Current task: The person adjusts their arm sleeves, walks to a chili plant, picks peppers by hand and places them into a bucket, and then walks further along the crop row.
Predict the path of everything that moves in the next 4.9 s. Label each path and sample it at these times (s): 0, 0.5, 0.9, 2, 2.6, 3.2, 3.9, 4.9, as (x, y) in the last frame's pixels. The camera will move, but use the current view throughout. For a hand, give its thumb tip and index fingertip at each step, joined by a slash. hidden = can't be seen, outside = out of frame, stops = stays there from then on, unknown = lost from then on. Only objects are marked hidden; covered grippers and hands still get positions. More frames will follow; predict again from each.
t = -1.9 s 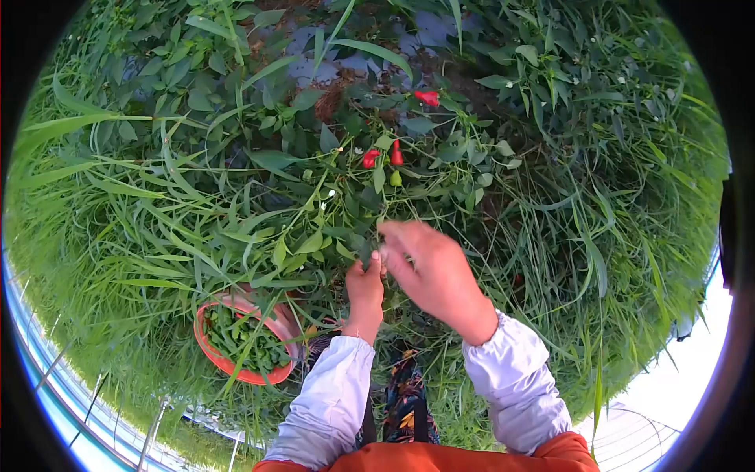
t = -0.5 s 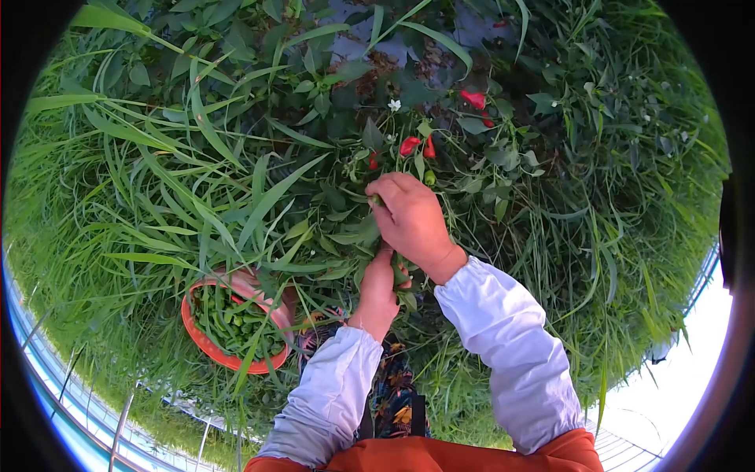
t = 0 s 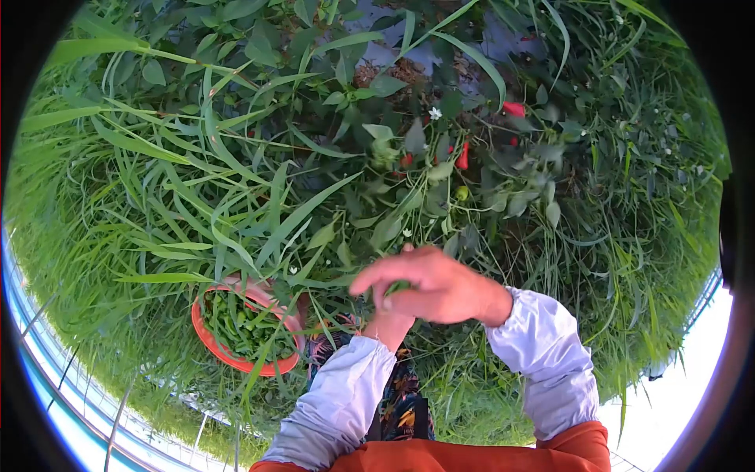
leafy chili plant branches: (407, 206) (382, 219) (395, 215) (386, 222) (405, 216) (403, 219) (404, 218) (397, 213)
pair of green chili peppers: (399, 287) (381, 189) (368, 122) (339, 138) hidden hidden hidden hidden
left hand: (407, 253)/(414, 258) (407, 244)/(415, 257) (409, 247)/(413, 259) (409, 248)/(418, 255) (401, 248)/(410, 260) (364, 248)/(381, 261) (362, 250)/(375, 259) (353, 240)/(369, 248)
right hand: (395, 288)/(371, 279) (338, 95)/(348, 88) (349, 104)/(322, 109) (328, 107)/(319, 112) (207, 378)/(210, 342) (486, 210)/(481, 203) (456, 262)/(433, 248) (458, 251)/(450, 243)

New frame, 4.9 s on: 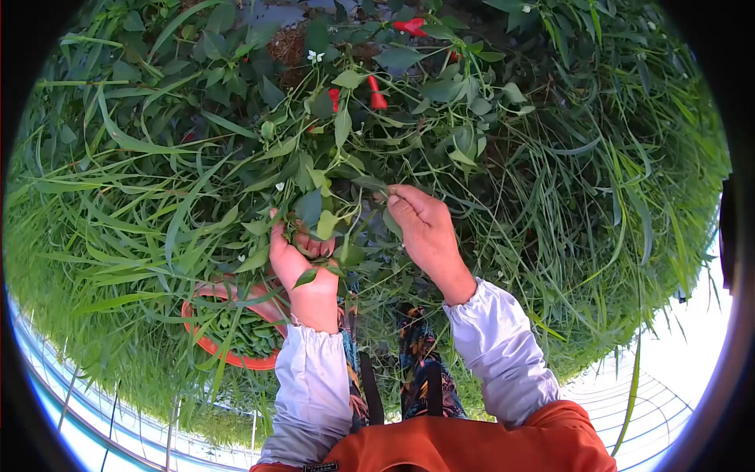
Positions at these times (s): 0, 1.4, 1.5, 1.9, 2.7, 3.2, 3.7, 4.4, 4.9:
leafy chili plant branches: (316, 171) (317, 183) (318, 175) (317, 177) (324, 181) (320, 183) (317, 165) (310, 156) (317, 156)
red chili pepper: (377, 98) (377, 98) (377, 98) (374, 79) (372, 323) (296, 332) (253, 335) stops
left hand: (275, 215)/(293, 220) (289, 219)/(300, 232) (289, 219)/(302, 230) (293, 219)/(303, 232) (309, 222)/(325, 236) (299, 228)/(315, 235) (304, 220)/(322, 204) (284, 206)/(301, 226) (296, 213)/(311, 234)
right hand: (395, 196)/(389, 189) (373, 174)/(363, 158) (374, 181)/(362, 171) (379, 94)/(397, 80) (348, 341)/(343, 331) (267, 369)/(238, 345) (352, 203)/(353, 181) (466, 107)/(460, 104) (440, 124)/(436, 98)

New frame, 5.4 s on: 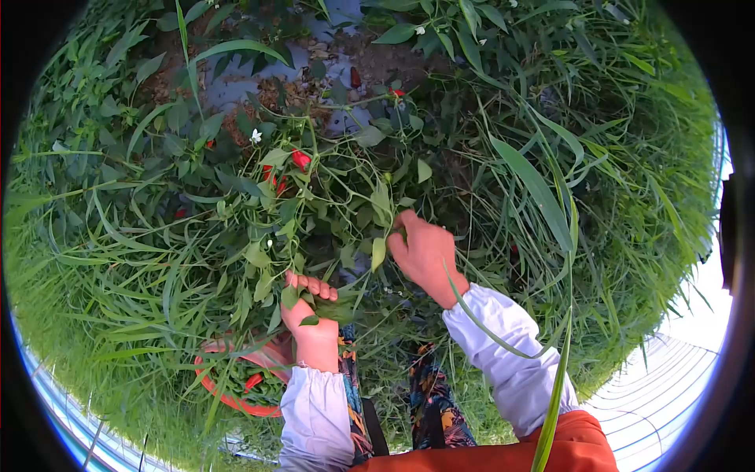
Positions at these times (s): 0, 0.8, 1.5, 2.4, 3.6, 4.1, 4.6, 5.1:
leafy chili plant branches: (289, 222) (294, 220) (284, 234) (279, 233) (273, 231) (305, 249) (343, 278) (311, 289)
handful of green chili peppers: hidden (404, 329) (395, 238) (416, 164) (405, 255) (376, 306) (398, 341) (476, 304)
left hand: (288, 272)/(307, 280) (318, 264)/(321, 261) (300, 268)/(307, 267) (290, 273)/(300, 271) (292, 253)/(305, 267) (318, 254)/(332, 250) (358, 278)/(364, 263) (315, 294)/(349, 281)
right hand: (391, 241)/(398, 234) (396, 301)/(392, 309) (383, 210)/(376, 216) (406, 151)/(402, 134) (407, 262)/(412, 244) (375, 281)/(371, 288) (379, 349)/(371, 349) (462, 310)/(457, 281)

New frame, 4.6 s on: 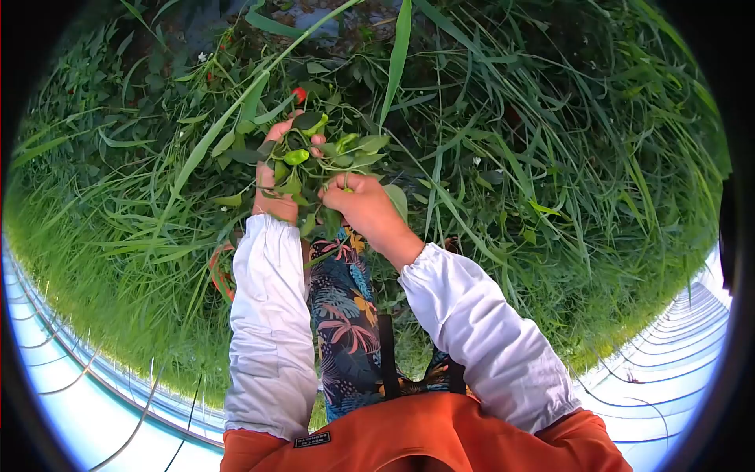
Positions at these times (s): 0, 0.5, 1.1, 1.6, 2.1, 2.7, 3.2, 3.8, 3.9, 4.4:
leafy chili plant branches: (260, 118) (232, 119) (238, 119) (238, 119) (249, 119) (244, 124) (241, 117) (247, 107) stops
handful of green chili peppers: (348, 191) (429, 139) (291, 152) (386, 183) (327, 205) (365, 195) (340, 200) (488, 292) (484, 324) outside
left hand: (291, 126)/(304, 116) (245, 142)/(278, 126) (265, 140)/(283, 135) (252, 139)/(270, 146) (256, 135)/(279, 134) (239, 140)/(249, 144) (245, 132)/(251, 145) (326, 231)/(311, 173) (389, 340)/(348, 201) outside
right hand: (325, 199)/(320, 201) (407, 144)/(404, 117) (300, 167)/(309, 151) (373, 162)/(365, 159) (315, 222)/(324, 207) (373, 173)/(358, 168) (338, 178)/(327, 172) (537, 294)/(482, 276) (526, 330)/(470, 308) outside

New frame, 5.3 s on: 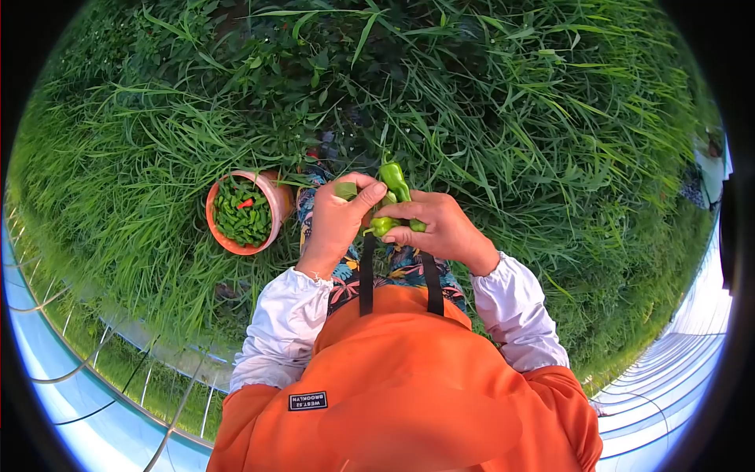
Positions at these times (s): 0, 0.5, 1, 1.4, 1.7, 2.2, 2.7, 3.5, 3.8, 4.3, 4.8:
handful of green chili peppers: (395, 206) (387, 234) (319, 212) (239, 216) hidden hidden hidden hidden hidden hidden hidden
clump of long grass: hidden hidden hidden hidden hidden (445, 142) (445, 142) (445, 142) (445, 142) (439, 146) (381, 156)
left hand: (381, 190)/(378, 187) (317, 192)/(324, 188) (291, 208)/(313, 200) (269, 251)/(273, 249) (279, 227)/(276, 223) (281, 209)/(279, 206) (270, 205)/(270, 202) (279, 206)/(276, 203) (290, 211)/(286, 208) (299, 213)/(297, 209) (389, 134)/(392, 126)
right hand: (391, 241)/(383, 215) (411, 229)/(374, 240) (306, 214)/(312, 207) (237, 225)/(243, 214) (232, 221)/(236, 204) (269, 180)/(270, 177) (357, 128)/(359, 131) (287, 145)/(293, 140) (255, 182)/(255, 173) (437, 158)/(448, 155) (365, 206)/(368, 204)

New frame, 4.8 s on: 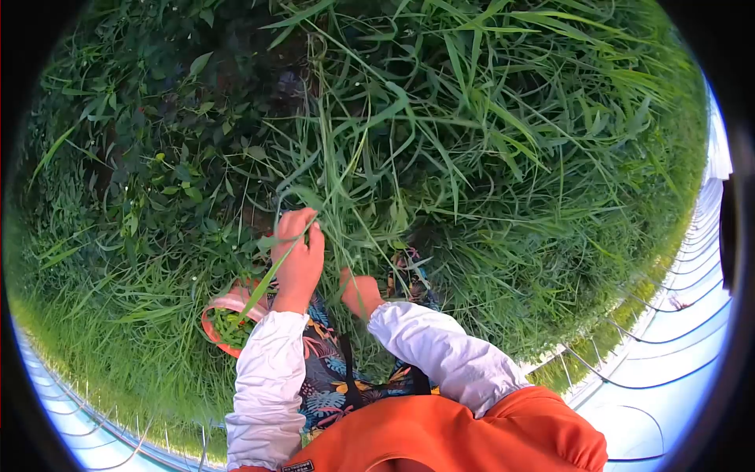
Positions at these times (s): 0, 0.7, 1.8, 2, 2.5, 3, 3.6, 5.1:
clump of long grass: (336, 218) (366, 197) (178, 120) (178, 120) (178, 120) (178, 120) (178, 120) hidden
bushy flowering chili plant: hidden (206, 21) (206, 21) (206, 21) outside (298, 36) (144, 40) (188, 87)
left hand: (313, 232)/(311, 216) (350, 256)/(342, 236) (246, 155)/(246, 150) (227, 151)/(227, 146) (215, 144)/(215, 139) (251, 131)/(250, 125) (217, 131)/(216, 126) (183, 125)/(185, 118)
right hand: (348, 286)/(351, 279) (411, 318)/(405, 307) (269, 22)/outside (111, 149)/(100, 152) outside (299, 73)/(303, 66) (142, 77)/(140, 76) (210, 71)/(220, 73)

